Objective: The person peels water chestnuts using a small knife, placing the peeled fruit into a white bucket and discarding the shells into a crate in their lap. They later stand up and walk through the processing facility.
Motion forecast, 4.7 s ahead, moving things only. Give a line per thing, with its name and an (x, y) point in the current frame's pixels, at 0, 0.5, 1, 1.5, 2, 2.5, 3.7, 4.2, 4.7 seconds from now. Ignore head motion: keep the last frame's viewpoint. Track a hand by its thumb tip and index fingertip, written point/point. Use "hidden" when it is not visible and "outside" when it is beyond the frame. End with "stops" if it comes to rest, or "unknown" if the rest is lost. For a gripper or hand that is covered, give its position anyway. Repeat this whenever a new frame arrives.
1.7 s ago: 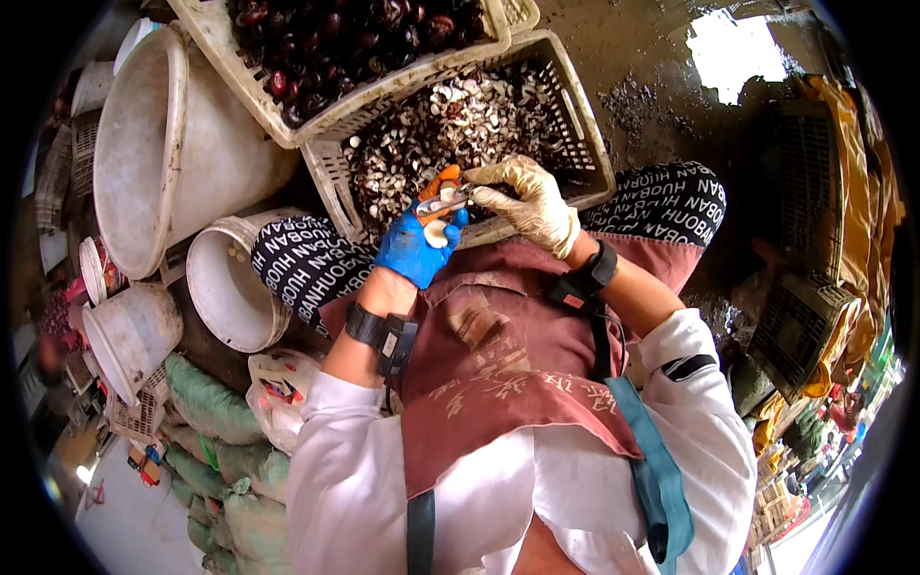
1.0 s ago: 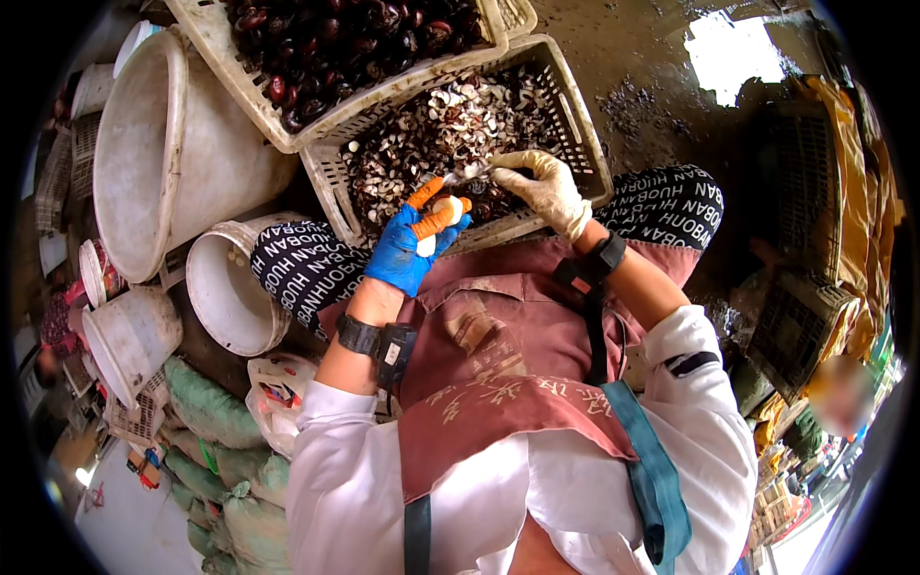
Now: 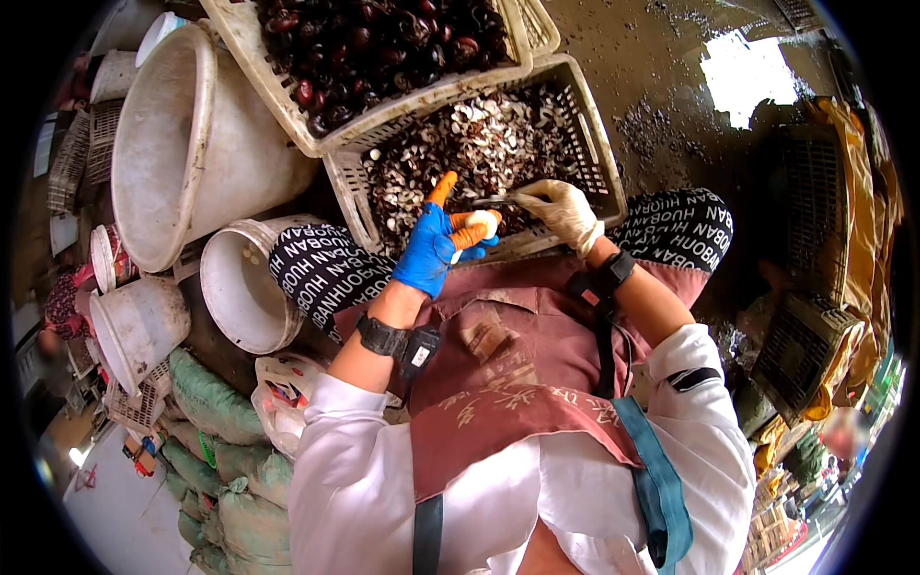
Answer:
small metal peeling knife: (496, 200) (502, 182) (514, 148) (463, 189) (502, 181) (504, 178) (497, 175) (498, 190) (500, 193)
water chestnut: (483, 224) (437, 175) (384, 121) (437, 209) (453, 231) (450, 230) (435, 213) stops
water chestnut: hidden hidden (402, 73) (456, 193) (473, 214) (473, 213) (450, 190) stops
left hand: (486, 227)/(457, 176) (408, 71)/(388, 48) (404, 83)/(404, 53) (477, 212)/(464, 169) (492, 236)/(484, 203) (489, 239)/(481, 202) (474, 209)/(459, 173) (469, 210)/(457, 164) (471, 213)/(451, 168)
right hand: (519, 198)/(519, 196) (523, 185)/(519, 184) (537, 158)/(525, 157) (489, 190)/(485, 184) (522, 185)/(520, 176) (527, 185)/(523, 176) (523, 182)/(519, 182) (526, 194)/(524, 185) (529, 195)/(528, 185)

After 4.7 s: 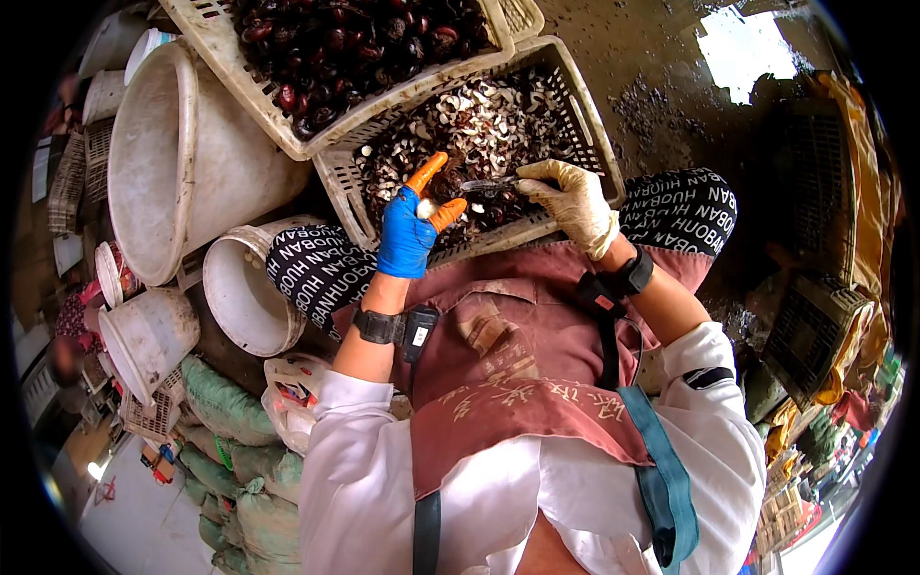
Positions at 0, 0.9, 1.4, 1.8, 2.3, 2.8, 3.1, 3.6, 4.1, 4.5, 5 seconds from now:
small metal peeling knife: (493, 184) (485, 177) (466, 206) (476, 195) (504, 169) (517, 150) (471, 184) (471, 194) (477, 189) (490, 177) (506, 168)
water chestnut: (425, 210) (425, 205) (433, 214) (440, 221) (443, 222) (450, 233) (449, 220) (457, 227) (448, 228) (440, 224) (453, 235)
water chestnut: (446, 187) (444, 183) (458, 205) (468, 206) (469, 204) (469, 199) (459, 197) (464, 198) (468, 204) (471, 213) (475, 209)
left hand: (464, 206)/(441, 161) (467, 200)/(458, 173) (478, 221)/(465, 183) (483, 226)/(468, 188) (485, 223)/(473, 190) (469, 210)/(466, 181) (447, 192)/(459, 183) (455, 205)/(459, 186) (453, 201)/(461, 187) (472, 222)/(457, 177) (457, 206)/(475, 187)
right hand: (522, 185)/(522, 174) (508, 180)/(508, 171) (498, 203)/(499, 189) (502, 195)/(501, 183) (527, 174)/(527, 166) (536, 156)/(534, 154) (501, 190)/(502, 173) (498, 194)/(497, 179) (507, 187)/(502, 172) (513, 179)/(513, 167) (527, 174)/(525, 170)

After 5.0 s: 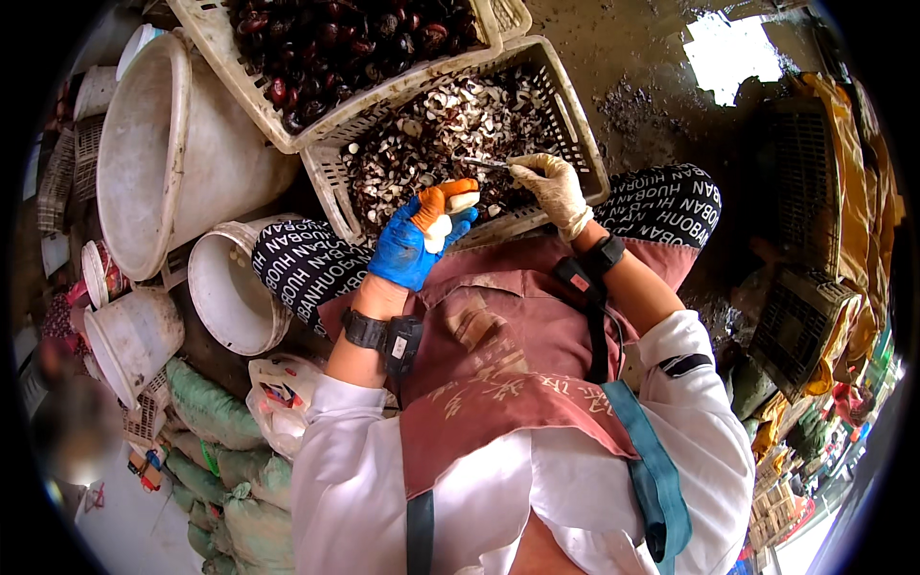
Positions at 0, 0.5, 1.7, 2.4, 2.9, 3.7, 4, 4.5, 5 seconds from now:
small metal peeling knife: (492, 162) (464, 190) (478, 171) (485, 177) (476, 180) (494, 162) (500, 156) (498, 148) (515, 152)
peeled white water chestnut: (434, 243) (447, 238) (439, 250) hidden hidden (334, 245) (243, 291) hidden hidden
water chestnut: (440, 226) (448, 223) (442, 235) (416, 209) (417, 206) (330, 224) (235, 275) hidden hidden
water chestnut: (461, 200) (459, 193) (458, 207) (437, 192) (436, 191) (342, 193) (232, 249) hidden hidden
left hand: (444, 196)/(462, 179) (445, 198)/(452, 175) (445, 205)/(460, 182) (445, 195)/(435, 166) (447, 195)/(436, 168) (279, 198)/(341, 171) (194, 271)/(225, 235) (135, 246)/(119, 243) (312, 108)/(326, 94)
right hand: (513, 169)/(511, 164) (500, 184)/(501, 165) (500, 174)/(497, 161) (514, 182)/(510, 170) (500, 181)/(499, 173) (512, 161)/(503, 159) (514, 157)/(507, 155) (512, 150)/(506, 151) (529, 154)/(520, 153)

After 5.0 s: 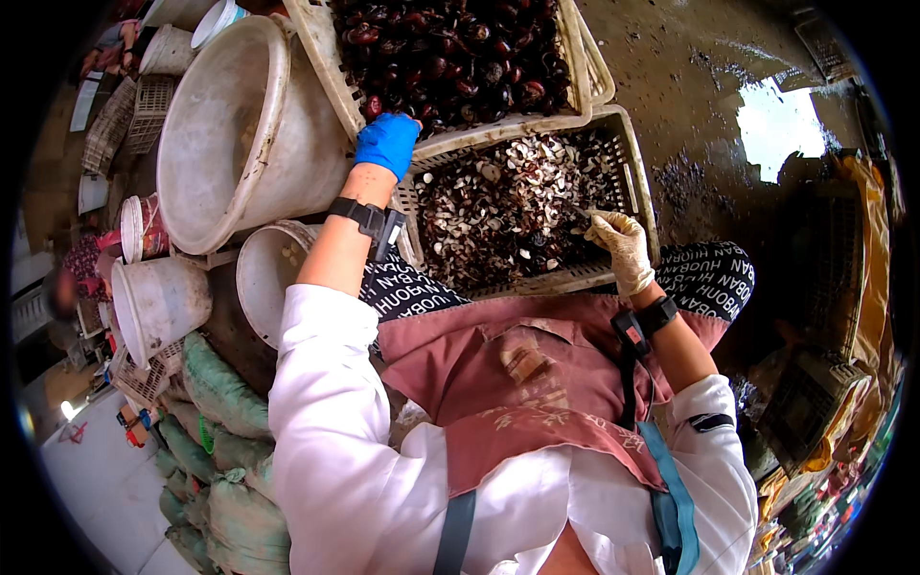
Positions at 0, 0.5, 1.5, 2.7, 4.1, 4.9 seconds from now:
small metal peeling knife: (582, 213) (536, 188) (540, 223) (554, 234) (550, 224) (539, 225)
water chestnut: hidden (485, 174) (522, 242) (511, 230) (533, 250) (522, 243)
left hand: (403, 131)/(416, 121) (499, 193)/(492, 156) (536, 262)/(529, 233) (530, 250)/(517, 207) (558, 270)/(549, 239) (523, 247)/(529, 224)
right hand: (595, 217)/(587, 215) (560, 199)/(556, 202) (565, 235)/(563, 224) (576, 243)/(573, 233) (575, 231)/(577, 222) (570, 231)/(571, 219)

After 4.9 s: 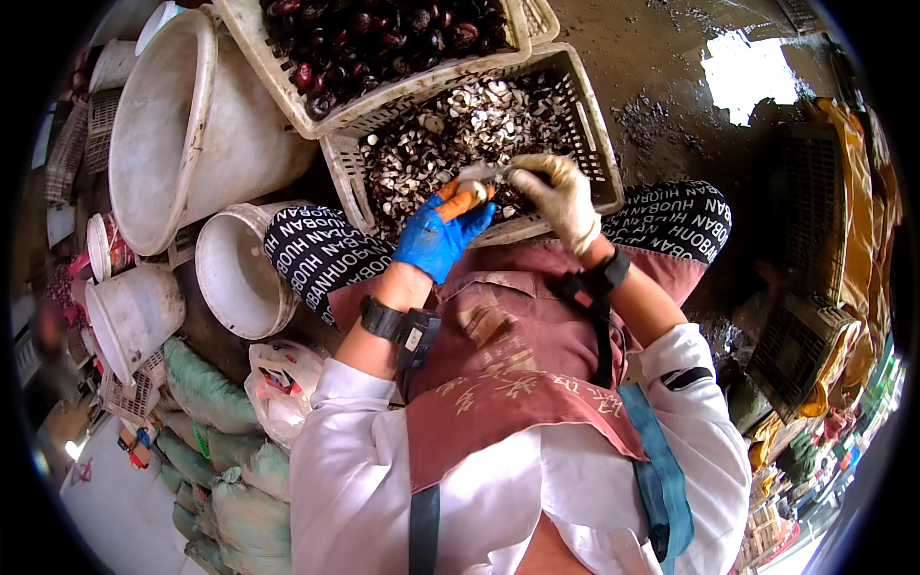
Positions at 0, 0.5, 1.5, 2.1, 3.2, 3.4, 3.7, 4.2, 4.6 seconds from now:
small metal peeling knife: (489, 172) (473, 200) (501, 175) (477, 195) (479, 191) (515, 166) (511, 168) (505, 168) (491, 183)
right hand: (523, 175)/(524, 163) (509, 187)/(507, 176) (518, 180)/(518, 169) (511, 190)/(509, 177) (511, 189)/(511, 171) (529, 176)/(529, 161) (525, 176)/(523, 164) (522, 178)/(522, 163) (518, 183)/(516, 170)

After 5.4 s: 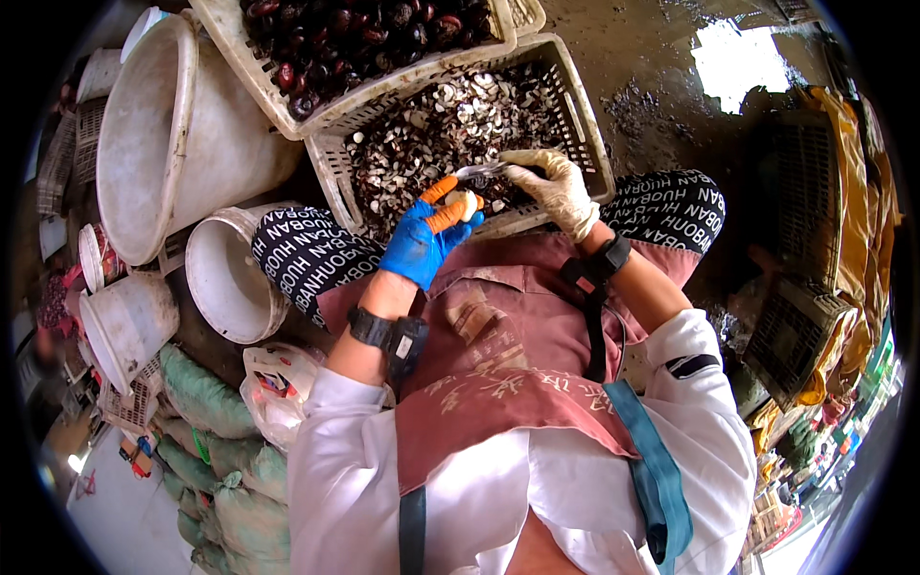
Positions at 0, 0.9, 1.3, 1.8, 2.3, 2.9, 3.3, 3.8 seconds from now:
small metal peeling knife: (484, 170) (499, 178) (509, 148) (491, 148) (477, 126) (445, 156) (450, 178) (451, 180)
water chestnut: (463, 204) (464, 197) hidden hidden hidden (401, 175) (414, 200) (423, 214)
water chestnut: hidden hidden hidden hidden (302, 103) (427, 157) (444, 184) (454, 196)
left hand: (456, 202)/(461, 181) (460, 200)/(460, 162) (384, 145)/(387, 121) (308, 81)/(305, 68) (309, 112)/(303, 88) (448, 173)/(438, 137) (459, 202)/(448, 167) (473, 219)/(461, 180)
right hand: (508, 170)/(505, 158) (515, 179)/(515, 173) (523, 154)/(518, 151) (512, 153)/(509, 149) (500, 133)/(495, 133) (474, 158)/(470, 146) (488, 176)/(485, 161) (488, 176)/(488, 162)

